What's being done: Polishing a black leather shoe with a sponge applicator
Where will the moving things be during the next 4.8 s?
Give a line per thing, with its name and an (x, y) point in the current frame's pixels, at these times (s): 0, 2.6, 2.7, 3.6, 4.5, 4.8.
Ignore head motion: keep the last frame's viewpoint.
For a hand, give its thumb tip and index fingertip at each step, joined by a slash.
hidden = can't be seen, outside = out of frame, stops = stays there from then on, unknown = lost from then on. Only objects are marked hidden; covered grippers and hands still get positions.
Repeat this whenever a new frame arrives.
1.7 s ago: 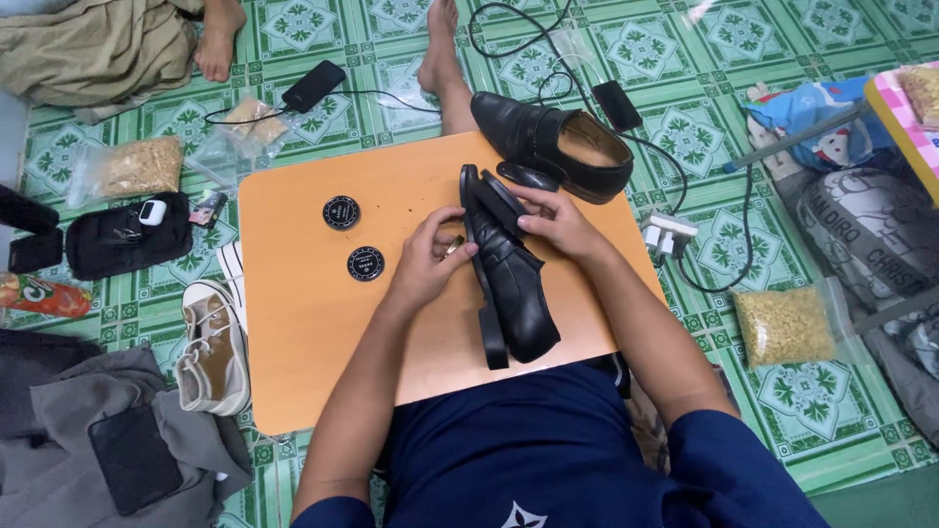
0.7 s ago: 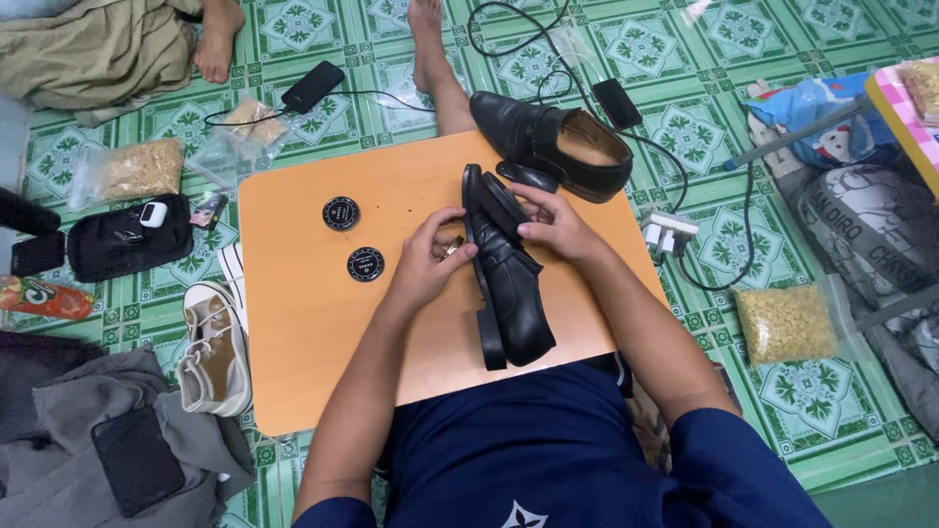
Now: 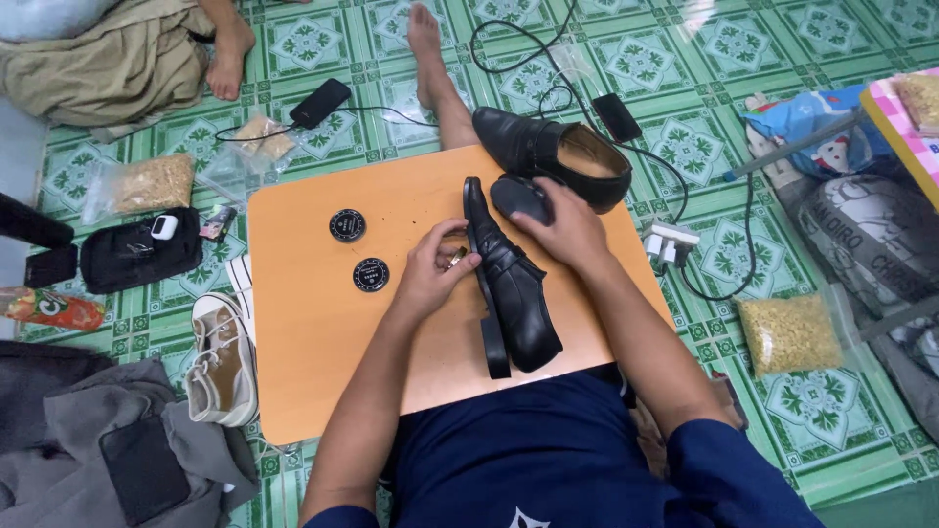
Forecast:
black oval shoe brush: (519, 201) (517, 223) stops
left hand: (480, 259)/(466, 224) (477, 264)/(467, 228) (478, 264)/(467, 229) (465, 254)/(461, 257) (462, 253)/(459, 266) (463, 255)/(457, 266)
right hand: (516, 219)/(534, 181) (614, 479)/(620, 492) (580, 357)/(575, 364) (506, 224)/(501, 215) (500, 233)/(491, 212) (504, 229)/(491, 211)

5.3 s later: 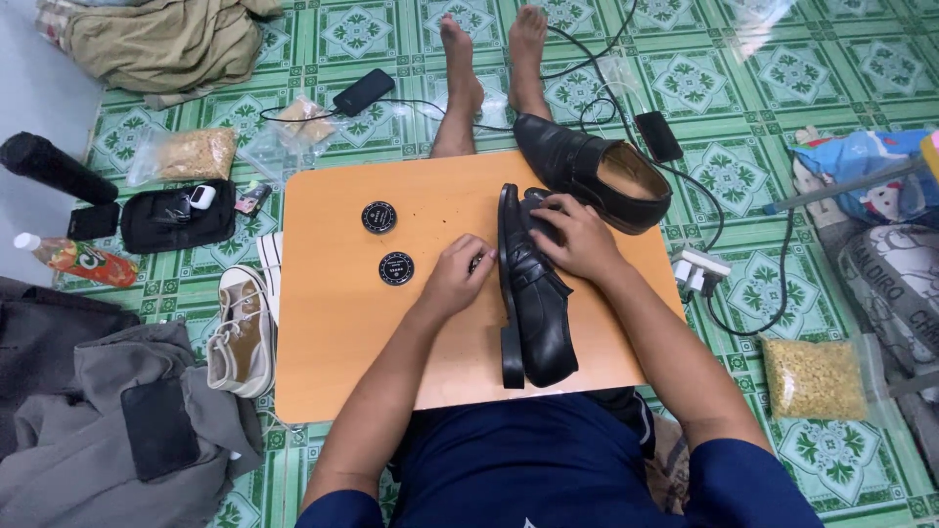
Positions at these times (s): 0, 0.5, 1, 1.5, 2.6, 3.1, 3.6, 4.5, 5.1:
black oval shoe brush: (540, 221) (540, 219) (538, 219) (536, 223) (553, 210) (553, 207) (552, 210) (532, 220) (533, 229)
small round polish tin: (477, 264) (476, 262) (463, 252) (455, 242) (475, 252) stops
left hand: (493, 255)/(487, 263) (495, 257)/(480, 261) (483, 241)/(474, 252) (477, 229)/(471, 241) (479, 259)/(474, 233) (482, 261)/(475, 241) (487, 255)/(486, 237) (494, 245)/(482, 204) (494, 250)/(480, 200)
right hand: (539, 238)/(533, 215) (536, 243)/(534, 212) (529, 245)/(534, 212) (534, 245)/(527, 214) (547, 221)/(552, 193) (547, 220)/(552, 195) (544, 220)/(547, 195) (533, 242)/(530, 197) (541, 244)/(532, 196)

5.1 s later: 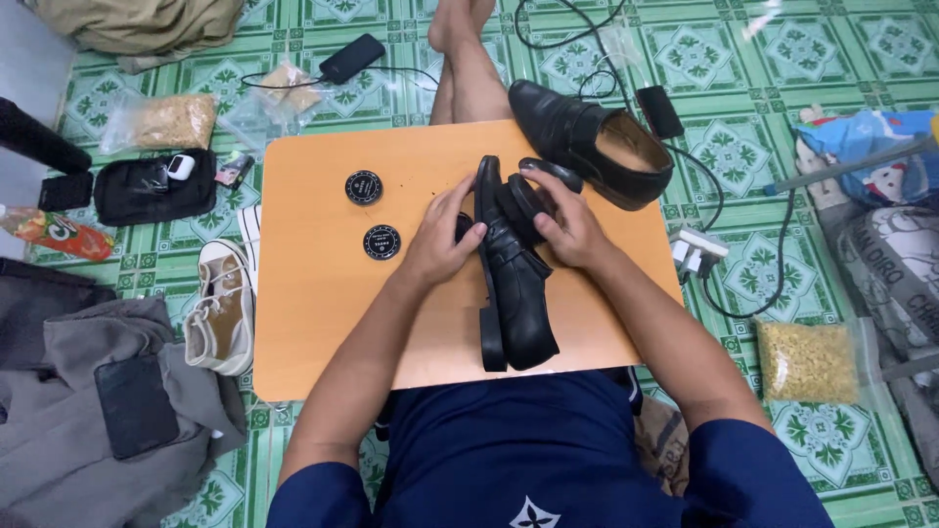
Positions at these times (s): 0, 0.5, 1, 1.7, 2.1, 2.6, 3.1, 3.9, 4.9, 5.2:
black leather loafer: (514, 268) (516, 268) (516, 268) (516, 269) (517, 269) (515, 268) (484, 278) stops
black oval shoe brush: (524, 207) (522, 201) (523, 205) (518, 205) (520, 207) (523, 203) (532, 193) (534, 190) (531, 193) (521, 212)
left hand: (483, 229)/(469, 176) (490, 239)/(472, 176) (490, 238)/(472, 181) (490, 239)/(472, 181) (492, 239)/(474, 183) (498, 246)/(474, 177) (462, 198)/(513, 213) (470, 198)/(508, 215) (481, 200)/(514, 224) (473, 204)/(501, 225)
right hand: (532, 223)/(523, 172) (527, 220)/(524, 173) (526, 226)/(524, 177) (525, 227)/(522, 178) (527, 231)/(525, 181) (520, 227)/(522, 174) (519, 222)/(526, 167) (515, 218)/(524, 163) (516, 223)/(521, 168) (509, 237)/(507, 183)

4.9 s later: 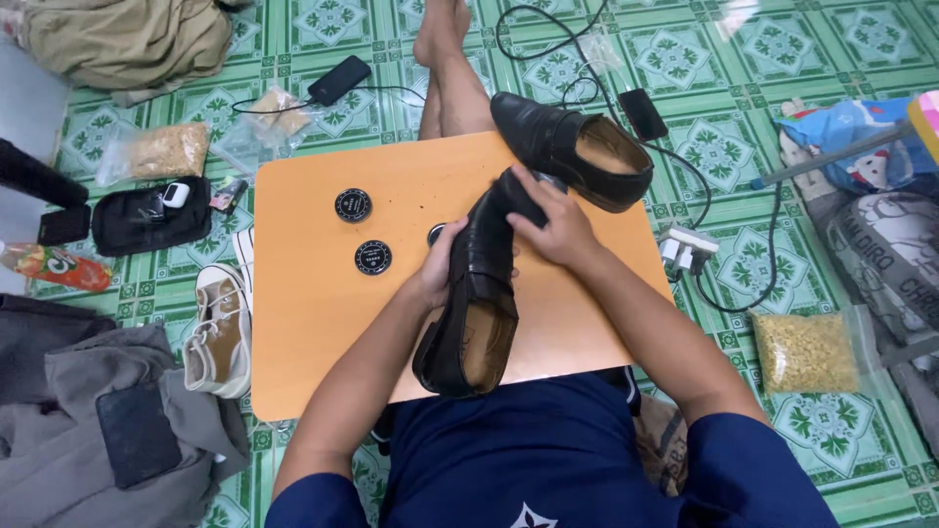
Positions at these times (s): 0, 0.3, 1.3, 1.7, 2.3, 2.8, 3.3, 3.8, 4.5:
black oval shoe brush: (521, 198) (511, 217) (515, 225) (508, 226) (528, 193) (514, 223) (515, 212) (526, 193) (521, 201)
right hand: (507, 228)/(510, 174) (500, 242)/(497, 189) (507, 242)/(505, 188) (497, 252)/(492, 199) (514, 219)/(515, 169) (505, 243)/(501, 190) (504, 239)/(501, 187) (510, 217)/(511, 167) (507, 229)/(506, 181)

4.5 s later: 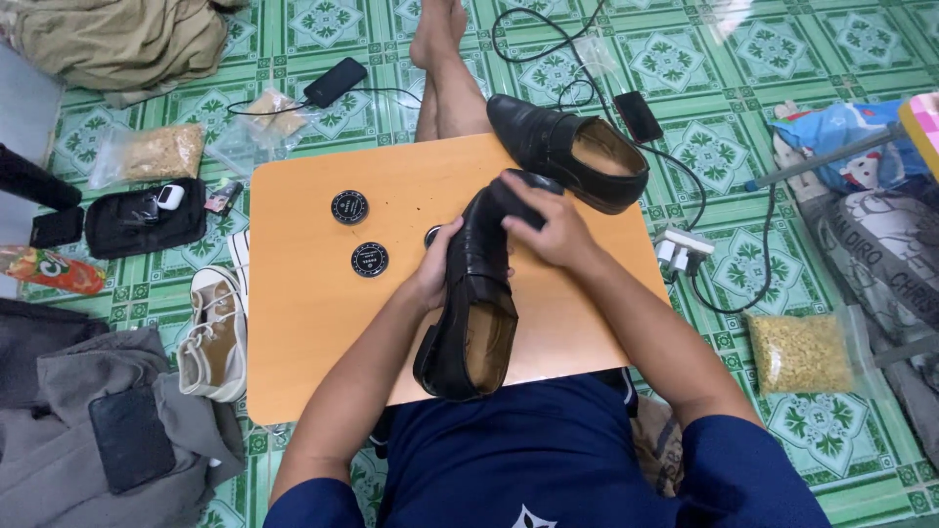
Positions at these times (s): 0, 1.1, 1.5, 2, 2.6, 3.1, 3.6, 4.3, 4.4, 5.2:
black oval shoe brush: (516, 204) (517, 213) (516, 211) (517, 212) (513, 233) (508, 228) (517, 208) (506, 226) (511, 211) (510, 211)
right hand: (503, 232)/(501, 184) (506, 236)/(501, 187) (506, 235)/(501, 186) (508, 234)/(502, 188) (504, 253)/(495, 204) (495, 256)/(489, 202) (501, 235)/(499, 182) (495, 252)/(490, 200) (500, 239)/(496, 187) (499, 239)/(494, 187)

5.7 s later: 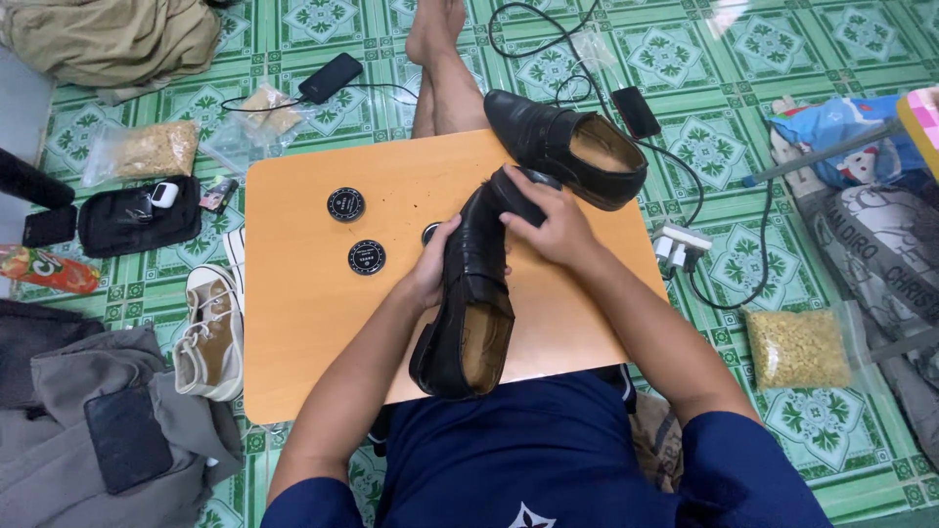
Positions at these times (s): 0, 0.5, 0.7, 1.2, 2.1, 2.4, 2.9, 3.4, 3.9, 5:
black oval shoe brush: (518, 198) (509, 221) (514, 210) (516, 215) (510, 219) (515, 199) (512, 212) (515, 209) (517, 199) (512, 206)

